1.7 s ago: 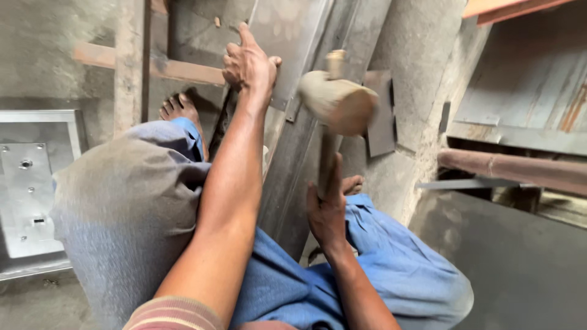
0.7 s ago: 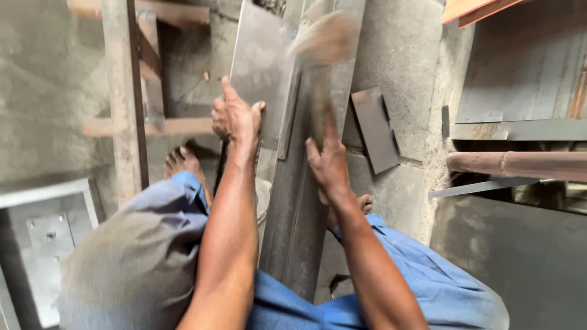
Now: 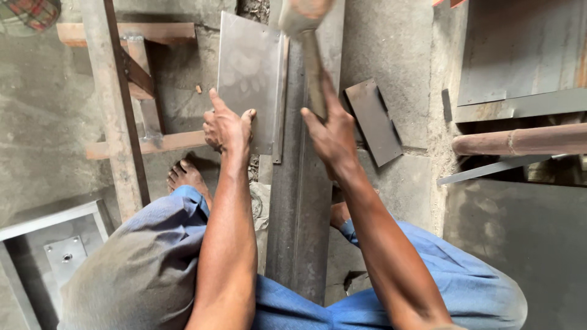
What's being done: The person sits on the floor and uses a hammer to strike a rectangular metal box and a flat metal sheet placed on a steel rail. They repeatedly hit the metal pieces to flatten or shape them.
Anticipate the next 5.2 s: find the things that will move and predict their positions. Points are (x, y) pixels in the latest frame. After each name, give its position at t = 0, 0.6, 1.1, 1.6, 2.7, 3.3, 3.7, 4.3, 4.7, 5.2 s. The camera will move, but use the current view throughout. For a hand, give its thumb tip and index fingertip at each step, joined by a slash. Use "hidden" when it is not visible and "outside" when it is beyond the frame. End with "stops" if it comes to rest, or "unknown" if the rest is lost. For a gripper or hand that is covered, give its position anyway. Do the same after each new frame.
wooden mallet: (309, 39) (313, 89) (303, 131) (308, 158) (312, 63) (302, 47) (298, 121) (318, 163) (386, 136) (398, 163)
flat metal sheet with folded edge: (251, 82) (251, 86) (252, 83) (249, 85) (250, 87) (251, 88) (252, 89) (252, 91) (266, 94) (396, 101)
left hand: (254, 113)/(208, 90) (254, 114)/(209, 92) (254, 112)/(208, 90) (252, 114)/(206, 93) (253, 114)/(207, 93) (254, 115)/(208, 94) (254, 116)/(208, 96) (252, 118)/(214, 101) (259, 113)/(238, 112) (338, 144)/(314, 119)
right hand: (303, 113)/(328, 70) (309, 168)/(333, 130) (314, 203)/(333, 163) (317, 224)/(331, 186) (307, 149)/(327, 107) (304, 131)/(323, 82) (310, 195)/(327, 152) (321, 237)/(341, 204) (350, 182)/(375, 160) (419, 129)/(407, 105)

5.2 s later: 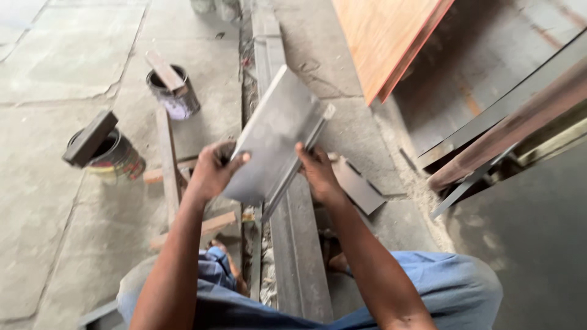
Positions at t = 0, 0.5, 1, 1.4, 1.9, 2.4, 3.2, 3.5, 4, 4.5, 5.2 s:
flat metal sheet with folded edge: (277, 139) (288, 163) (279, 175) (275, 173) (272, 175) (285, 189) (244, 173) (246, 171) (247, 166) (252, 170) (255, 173)
ball-peen hammer: hidden hidden hidden (303, 226) (303, 226) (303, 226) (303, 226) (312, 247) (314, 255) (313, 193) (221, 164)
left hand: (248, 157)/(240, 156) (290, 157)/(281, 115) (274, 153)/(273, 151) (270, 157)/(266, 154) (263, 155)/(260, 156) (271, 167)/(269, 171) (245, 164)/(233, 165) (231, 154)/(231, 161) (237, 149)/(231, 160) (237, 153)/(238, 159) (243, 161)/(244, 169)
right hand: (301, 149)/(301, 146) (294, 171)/(295, 161) (295, 177)/(305, 148) (290, 176)/(291, 157) (283, 185)/(288, 165) (281, 211)/(285, 205) (307, 194)/(312, 193) (310, 262)/(321, 260) (310, 274)/(321, 272) (319, 197)/(329, 199) (293, 179)/(295, 147)

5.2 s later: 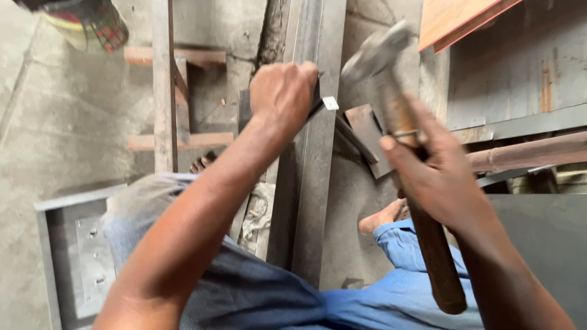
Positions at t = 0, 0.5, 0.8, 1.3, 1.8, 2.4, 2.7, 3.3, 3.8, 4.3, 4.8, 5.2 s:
flat metal sheet with folded edge: (310, 101) (312, 101) (313, 98) (313, 105) (313, 99) (301, 86) (292, 85) (304, 93) (306, 111) (300, 149) (257, 124) (265, 128)
ball-peen hammer: (408, 147) (406, 134) (397, 135) (390, 154) (387, 150) (329, 159) (322, 160) (320, 171) (358, 238) (357, 254) (357, 254) (348, 244)
left hand: (301, 77)/(297, 88) (300, 80)/(300, 90) (300, 79)/(300, 89) (302, 77)/(300, 87) (301, 71)/(300, 81) (281, 65)/(282, 67) (270, 62)/(271, 67) (284, 73)/(284, 76) (306, 86)/(299, 76) (299, 83)/(287, 49) (251, 123)/(242, 121) (258, 133)/(236, 125)
right hand: (386, 147)/(401, 95) (377, 145)/(394, 92) (372, 153)/(388, 97) (366, 157)/(383, 102) (365, 160)/(379, 118) (313, 157)/(324, 134) (306, 157)/(318, 134) (307, 164)/(313, 143) (336, 221)/(337, 218) (316, 177)/(314, 167) (330, 164)/(340, 153) (335, 230)/(329, 222)

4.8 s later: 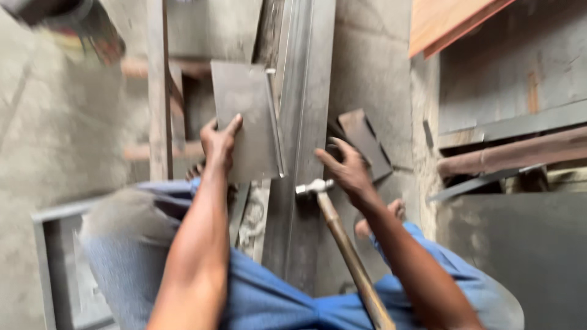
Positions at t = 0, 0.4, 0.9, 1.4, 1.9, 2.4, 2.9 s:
flat metal sheet with folded edge: (248, 119) (256, 123) (235, 128) stops
ball-peen hammer: (345, 246) (337, 234) (353, 209) (291, 200) (289, 196) (294, 135) (297, 99)
left hand: (242, 117)/(234, 116) (250, 129)/(227, 121) (232, 131)/(205, 125) (247, 150)/(200, 129) (248, 150)/(201, 128) (248, 150)/(206, 132) (246, 149)/(206, 132)
right hand: (319, 156)/(329, 146) (325, 220)/(320, 214) (337, 210)/(339, 181) (293, 209)/(290, 182) (291, 210)/(288, 184) (296, 150)/(292, 126) (298, 106)/(283, 87)

